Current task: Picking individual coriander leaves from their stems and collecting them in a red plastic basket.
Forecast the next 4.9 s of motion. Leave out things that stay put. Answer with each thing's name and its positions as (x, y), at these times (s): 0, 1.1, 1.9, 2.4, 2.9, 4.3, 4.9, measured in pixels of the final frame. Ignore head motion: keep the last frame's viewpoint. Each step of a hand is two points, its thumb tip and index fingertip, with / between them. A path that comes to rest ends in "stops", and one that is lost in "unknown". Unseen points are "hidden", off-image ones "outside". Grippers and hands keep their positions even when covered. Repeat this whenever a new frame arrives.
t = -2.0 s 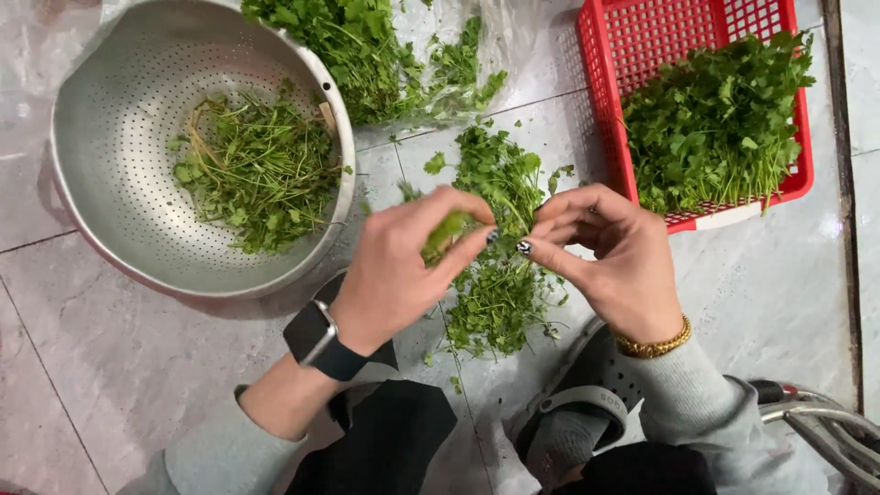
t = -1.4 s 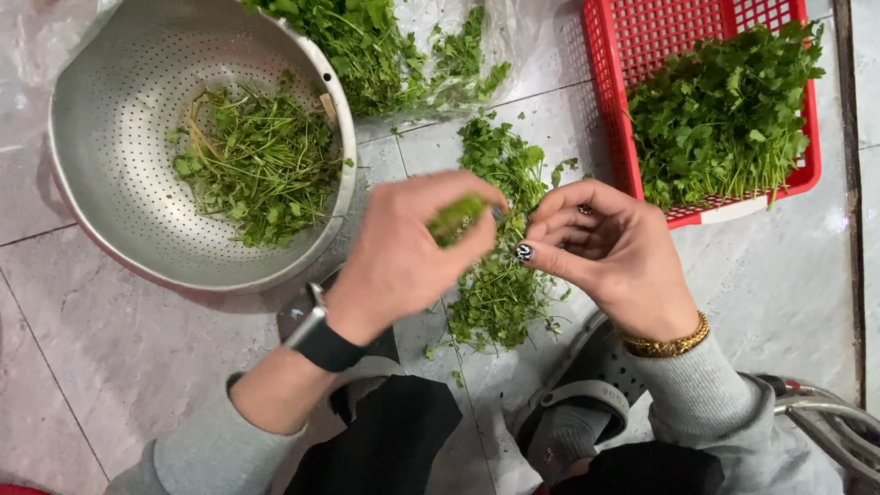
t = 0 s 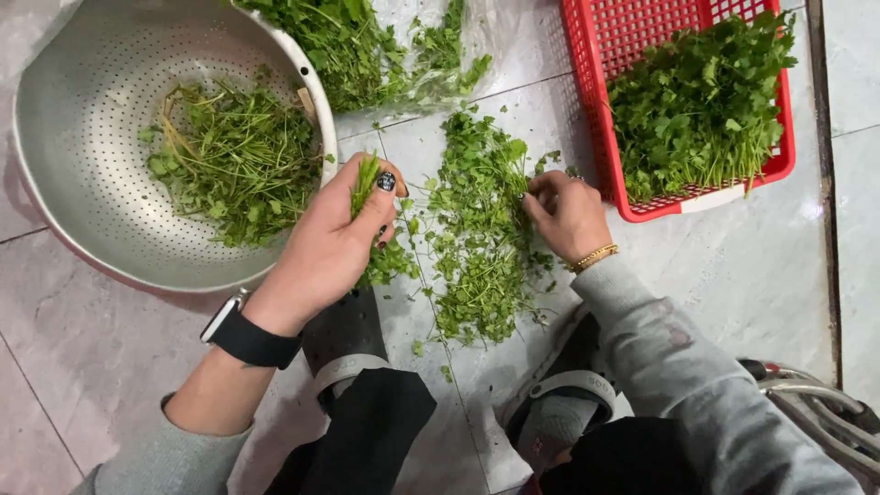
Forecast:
bunch of coriander sprigs: (374, 220) (414, 253) (423, 214) (426, 215) (422, 220) (376, 219) (387, 228)
leafy coriander stalk: (506, 176) (466, 182) (477, 192) (479, 196) (484, 198) (491, 234) (488, 239)
left hand: (385, 195)/(400, 188) (443, 227)/(431, 231) (472, 225)/(502, 206) (458, 215)/(495, 208) (452, 237)/(475, 214) (384, 178)/(405, 173) (403, 182)/(420, 193)
right hand: (531, 202)/(534, 191) (507, 217)/(513, 212) (508, 242)/(514, 234) (520, 235)/(516, 232) (527, 230)/(524, 247) (521, 273)/(516, 264) (521, 271)/(508, 263)

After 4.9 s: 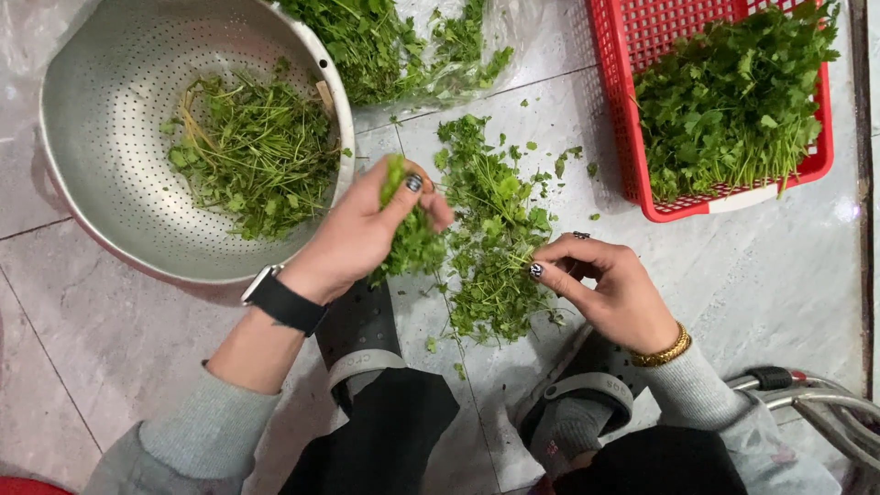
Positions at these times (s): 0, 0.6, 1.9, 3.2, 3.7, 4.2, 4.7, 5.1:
bunch of coriander sprigs: (404, 223) (434, 256) (422, 254) (421, 254) (409, 229) (378, 236) (364, 225) (352, 168)
leafy coriander stalk: (506, 237) (503, 261) (481, 217) (489, 200) (494, 211) hidden hidden hidden
left hand: (422, 177)/(438, 188) (493, 233)/(471, 241) (471, 213)/(437, 237) (476, 205)/(448, 232) (433, 209)/(440, 204) (408, 196)/(400, 197) (378, 167)/(397, 184) (413, 161)/(416, 156)
right hand: (539, 270)/(526, 261) (530, 282)/(517, 279) (487, 268)/(484, 248) (528, 220)/(515, 221) (523, 254)/(518, 258) (545, 235)/(548, 208) (469, 208)/(464, 204) (499, 202)/(495, 195)

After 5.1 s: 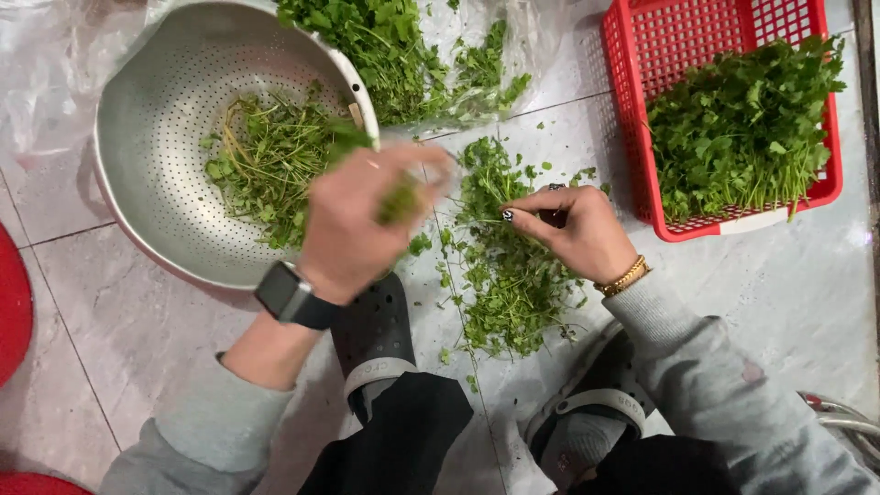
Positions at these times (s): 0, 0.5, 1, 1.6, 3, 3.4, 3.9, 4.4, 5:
bunch of coriander sprigs: (381, 182) (437, 195) (341, 185) (265, 216) (370, 239) (508, 219) (622, 111) (746, 115) (694, 128)
left hand: (437, 175)/(440, 172) (479, 218)/(498, 201) (367, 152)/(383, 142) (286, 178)/(315, 187) (347, 156)/(388, 156) (499, 282)/(555, 248) (637, 147)/(669, 155) (701, 231)/(789, 177) (703, 182)/(750, 157)
right hand: (514, 218)/(511, 212) (520, 225)/(516, 220) (504, 232)/(500, 196) (398, 272)/(394, 264) (527, 254)/(508, 274) (569, 276)/(560, 292) (647, 240)/(609, 259) (588, 266)/(580, 264) (570, 287)/(567, 281)

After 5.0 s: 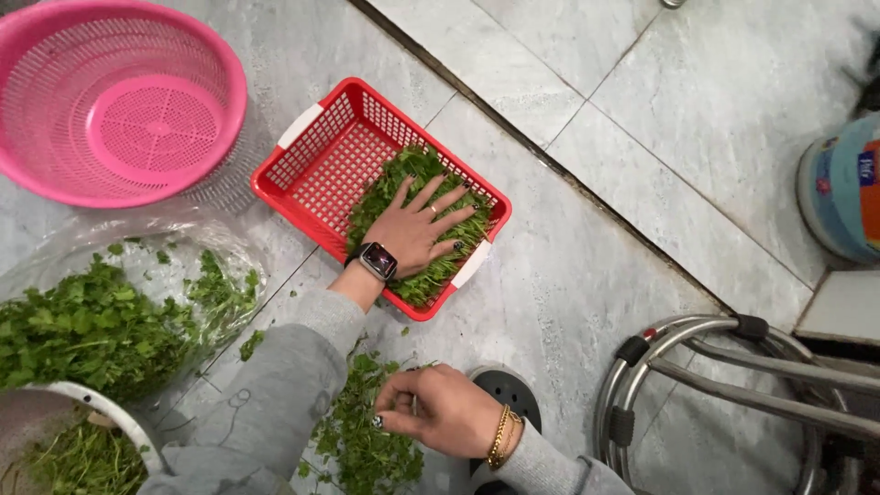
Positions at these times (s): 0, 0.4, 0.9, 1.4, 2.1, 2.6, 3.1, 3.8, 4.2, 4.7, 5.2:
left hand: (458, 244)/(470, 206) (457, 252)/(480, 217) (467, 218)/(483, 195) (468, 220)/(477, 205) (475, 222)/(474, 215) (473, 219)/(475, 216) (469, 210)/(473, 206) (258, 327)/(295, 296) unknown
right hand: (389, 424)/(387, 419) (381, 383)/(407, 435) (489, 252)/(496, 235) (502, 234)/(502, 236) (503, 230)/(501, 233) (500, 225)/(497, 233) (495, 255)/(494, 260) (379, 441)/(371, 437) (474, 243)/(479, 243) (484, 218)/(488, 209) (459, 264)/(466, 266)

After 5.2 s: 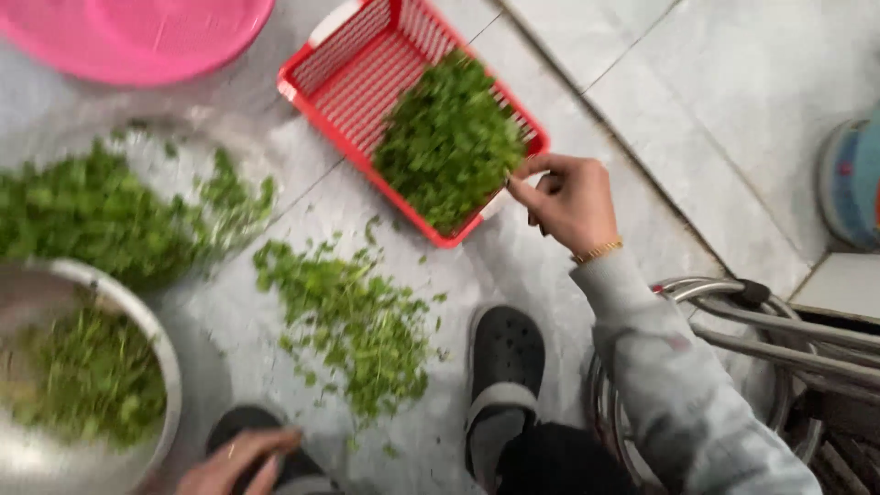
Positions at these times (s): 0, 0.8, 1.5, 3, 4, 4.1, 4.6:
branched coriander stalk: hidden (365, 283) (346, 298) (365, 298) (357, 335) (358, 339) (356, 348)
left hand: (277, 464)/(294, 435) (330, 375)/(341, 394) (320, 378)/(335, 388) (325, 333)/(311, 296) (235, 407)/(272, 421) (244, 422)/(256, 450) (290, 391)/(272, 359)
right hand: (508, 191)/(513, 195) (399, 281)/(393, 270) (389, 302)/(388, 294) (404, 303)/(398, 308) (395, 344)/(387, 343) (395, 347)/(388, 345) (395, 355)/(386, 353)

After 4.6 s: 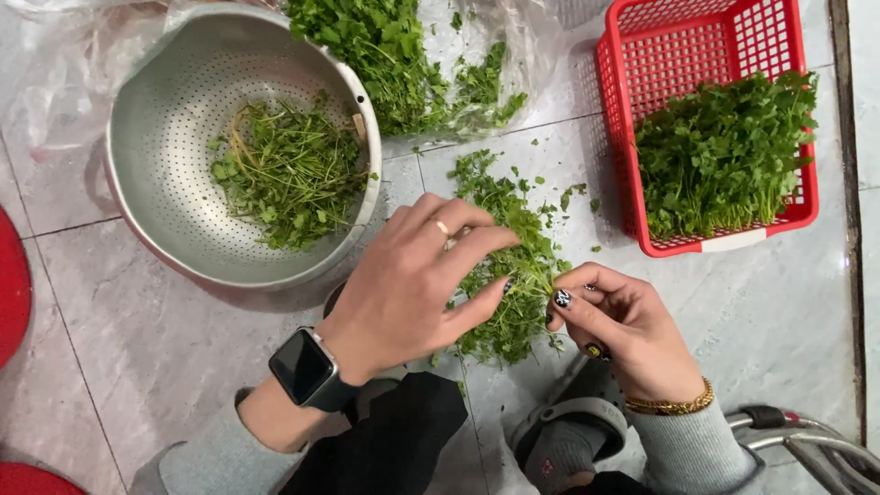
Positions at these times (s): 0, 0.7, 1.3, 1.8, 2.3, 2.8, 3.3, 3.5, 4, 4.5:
branched coriander stalk: (529, 272) (525, 272) (529, 286) (530, 258) (530, 250) (529, 270) (516, 340) (509, 341) hidden hidden
thin coriander sprig: hidden hidden (406, 258) (425, 308) (440, 312) (448, 288) (394, 278) (370, 280) (382, 290) (393, 303)
left hand: (500, 275)/(508, 238) (506, 285)/(511, 271) (456, 231)/(470, 233) (481, 271)/(490, 286) (491, 268)/(511, 291) (485, 277)/(493, 273) (418, 216)/(435, 217) (398, 204)/(416, 219) (411, 218)/(418, 248) (433, 242)/(438, 266)
right hand: (564, 302)/(555, 295) (548, 304)/(539, 297) (576, 302)/(564, 294) (570, 281)/(555, 270) (572, 271)/(556, 263) (567, 294)/(556, 283) (563, 357)/(552, 343) (550, 344)/(546, 329) (494, 265)/(506, 251) (521, 259)/(525, 248)

